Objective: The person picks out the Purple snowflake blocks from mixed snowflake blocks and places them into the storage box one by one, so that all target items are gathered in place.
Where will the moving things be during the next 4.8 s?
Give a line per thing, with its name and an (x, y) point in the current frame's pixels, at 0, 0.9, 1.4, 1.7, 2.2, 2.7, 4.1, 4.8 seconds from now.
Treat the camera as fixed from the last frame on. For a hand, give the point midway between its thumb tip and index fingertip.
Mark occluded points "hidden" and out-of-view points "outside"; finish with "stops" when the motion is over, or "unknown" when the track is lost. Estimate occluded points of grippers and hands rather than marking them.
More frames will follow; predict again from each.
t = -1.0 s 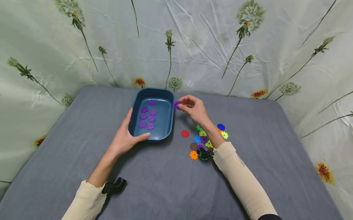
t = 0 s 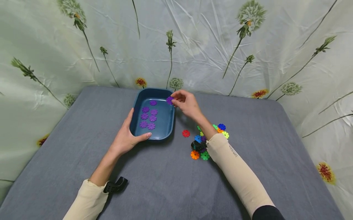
purple snowflake block: (170, 100) (166, 100) (164, 100) (163, 101) (163, 105) stops
right hand: (169, 99) (165, 99) (162, 99) (161, 99) (160, 102) (160, 100) (194, 108) (203, 125)

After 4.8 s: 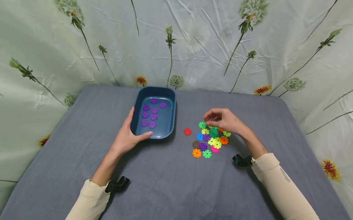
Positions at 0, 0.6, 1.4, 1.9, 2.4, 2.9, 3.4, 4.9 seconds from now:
purple snowflake block: (206, 137) (206, 137) (206, 137) (207, 138) (204, 134) (198, 124) (191, 119) (173, 104)
right hand: (204, 123) (207, 137) (205, 139) (207, 139) (204, 134) (198, 123) (191, 117) (172, 102)

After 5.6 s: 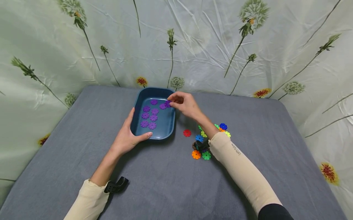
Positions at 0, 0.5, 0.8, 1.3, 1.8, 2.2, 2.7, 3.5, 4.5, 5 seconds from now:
purple snowflake block: (168, 104) (163, 105) (161, 110) (160, 122) (160, 127) stops
right hand: (167, 102) (162, 104) (160, 109) (159, 120) (158, 124) (157, 121) (163, 113) (178, 117) (193, 130) (199, 141)

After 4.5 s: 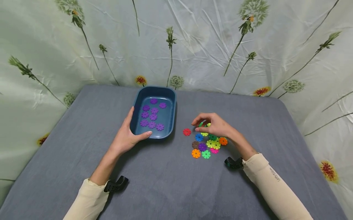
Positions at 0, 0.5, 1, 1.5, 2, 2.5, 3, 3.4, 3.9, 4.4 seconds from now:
purple snowflake block: (202, 147) (202, 147) (202, 147) (202, 146) (202, 144) (198, 131) (189, 120) (183, 116) (176, 112) (172, 108)
right hand: (192, 129) (198, 140) (202, 147) (202, 148) (201, 144) (197, 131) (188, 120) (183, 115) (175, 111) (172, 107)

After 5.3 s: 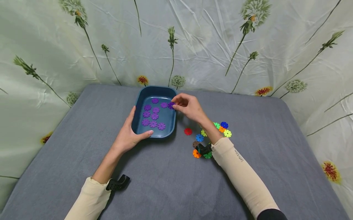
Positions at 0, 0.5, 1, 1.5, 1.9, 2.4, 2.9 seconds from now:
purple snowflake block: (172, 106) (168, 106) (163, 108) (161, 113) (163, 117) stops
right hand: (171, 104) (167, 105) (162, 108) (159, 113) (160, 117) (161, 115) (161, 107)

